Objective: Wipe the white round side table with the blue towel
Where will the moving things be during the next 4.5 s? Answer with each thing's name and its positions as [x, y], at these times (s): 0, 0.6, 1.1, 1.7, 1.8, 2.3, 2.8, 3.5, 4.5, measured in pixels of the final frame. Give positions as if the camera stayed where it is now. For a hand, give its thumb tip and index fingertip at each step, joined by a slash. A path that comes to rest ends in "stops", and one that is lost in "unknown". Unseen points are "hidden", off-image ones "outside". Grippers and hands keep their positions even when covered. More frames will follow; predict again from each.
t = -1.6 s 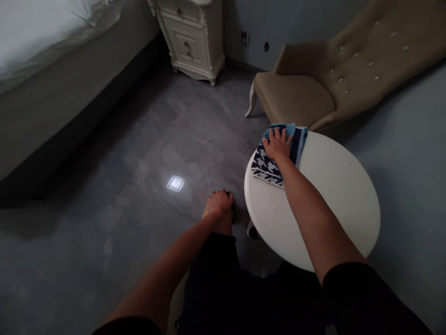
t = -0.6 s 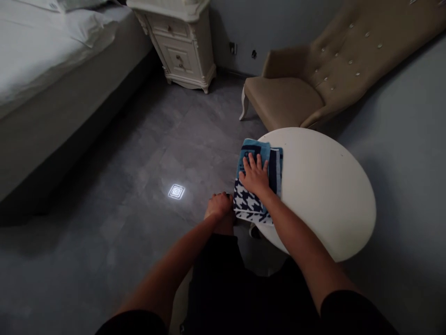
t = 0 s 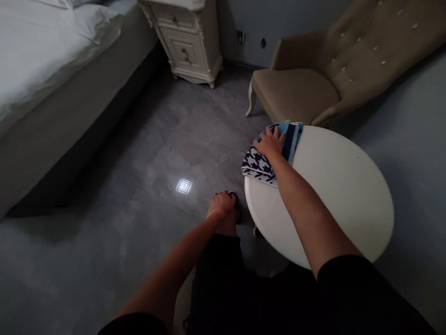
blue patterned towel: [272, 154] [269, 221] [302, 237] [286, 221] [307, 236] [365, 250] [272, 207] [358, 240] [261, 191]
right hand: [255, 140]/[260, 137] [249, 223]/[247, 204] [274, 235]/[280, 215] [264, 218]/[269, 199] [284, 226]/[290, 208] [353, 237]/[365, 226] [254, 202]/[260, 184] [342, 218]/[351, 207] [243, 184]/[245, 168]

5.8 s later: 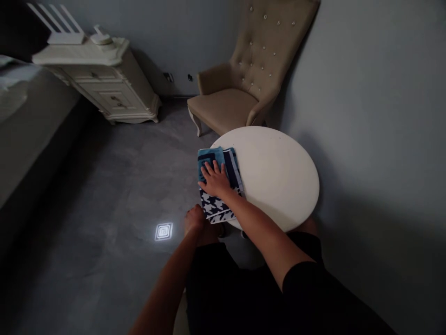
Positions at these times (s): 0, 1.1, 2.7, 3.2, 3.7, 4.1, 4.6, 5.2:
blue patterned towel: [220, 184] [262, 171] [236, 167] [234, 166] [301, 175] [261, 160] [223, 162] [301, 172]
right hand: [198, 181]/[201, 167] [247, 162]/[254, 153] [221, 162]/[224, 151] [218, 162]/[219, 151] [297, 156]/[305, 152] [248, 152]/[254, 144] [207, 157]/[209, 146] [298, 152]/[305, 147]

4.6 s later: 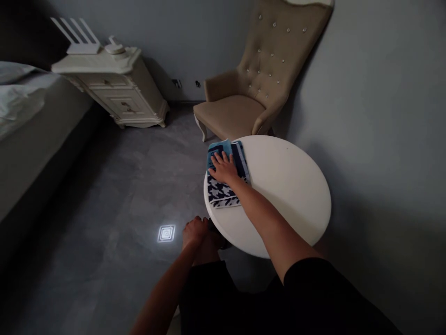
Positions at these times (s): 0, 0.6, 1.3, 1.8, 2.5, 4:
blue patterned towel: [226, 173] [310, 186] [219, 169] [276, 159] [274, 159] [313, 193]
left hand: [203, 219]/[202, 224] [209, 217]/[204, 224] [205, 218]/[202, 224] [210, 218]/[205, 223] [206, 218]/[204, 224] [215, 219]/[209, 222]
right hand: [210, 168]/[213, 156] [307, 165]/[315, 159] [201, 164]/[204, 153] [260, 152]/[265, 143] [259, 152]/[264, 144] [305, 179]/[313, 170]

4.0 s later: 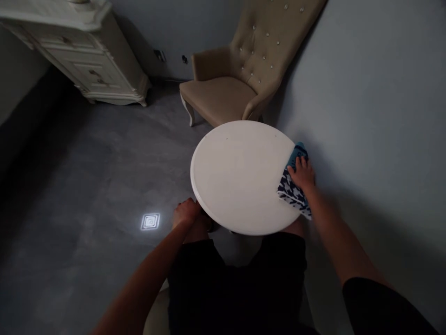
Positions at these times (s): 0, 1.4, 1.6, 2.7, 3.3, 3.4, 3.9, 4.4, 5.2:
blue patterned towel: [295, 180] [296, 174] [296, 188] [284, 151] [285, 196] [282, 209] [282, 188] [280, 150] [272, 213]
left hand: [202, 203]/[195, 206] [201, 203]/[195, 206] [202, 203]/[196, 207] [194, 200]/[190, 208] [196, 201]/[191, 208] [195, 202]/[191, 208] [195, 201]/[191, 208] [193, 200]/[189, 208] [193, 204]/[190, 208]
right hand: [290, 166]/[298, 159] [287, 161]/[295, 153] [284, 178]/[291, 167] [273, 138]/[281, 132] [268, 187]/[274, 172] [265, 202]/[272, 183] [266, 179]/[272, 165] [269, 138]/[276, 132] [253, 219]/[262, 202]

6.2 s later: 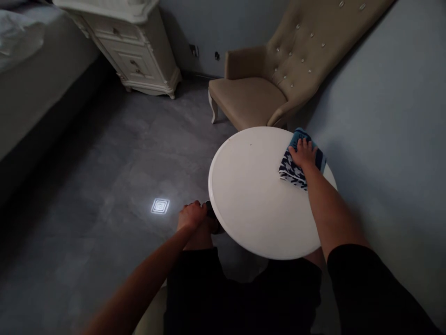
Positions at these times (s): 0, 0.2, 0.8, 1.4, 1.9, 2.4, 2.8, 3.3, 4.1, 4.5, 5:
blue patterned towel: [302, 159] [303, 172] [287, 231] [298, 156] [297, 175] [283, 235] [287, 201] [292, 151] [270, 239] [277, 200] [285, 148]
right hand: [291, 146]/[299, 140] [288, 162]/[297, 154] [265, 233]/[277, 213] [285, 144]/[295, 138] [283, 165]/[292, 156] [259, 238]/[271, 219] [270, 190]/[279, 176] [280, 136]/[289, 130] [247, 238]/[260, 219] [259, 191]/[267, 176] [274, 133]/[283, 127]

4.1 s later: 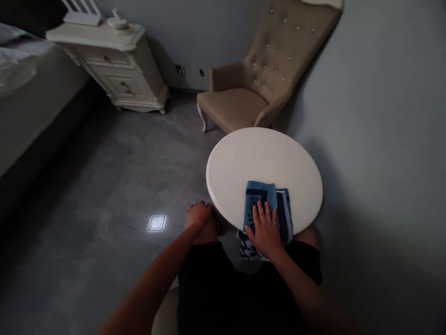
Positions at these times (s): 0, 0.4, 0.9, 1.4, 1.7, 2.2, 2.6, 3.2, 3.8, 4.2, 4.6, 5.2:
blue patterned towel: [266, 219] [269, 188] [271, 144] [270, 155] [265, 200] [260, 209] [262, 153] [263, 144] [255, 209] [253, 211] [254, 153] [256, 145]
right hand: [246, 223]/[255, 202] [252, 182]/[258, 169] [259, 132]/[266, 127] [256, 148]/[263, 141] [248, 191]/[253, 177] [240, 197]/[244, 182] [248, 144]/[255, 136] [249, 132]/[255, 126] [239, 196]/[242, 181] [234, 200]/[237, 183] [241, 144]/[247, 136] [243, 136]/[248, 129]

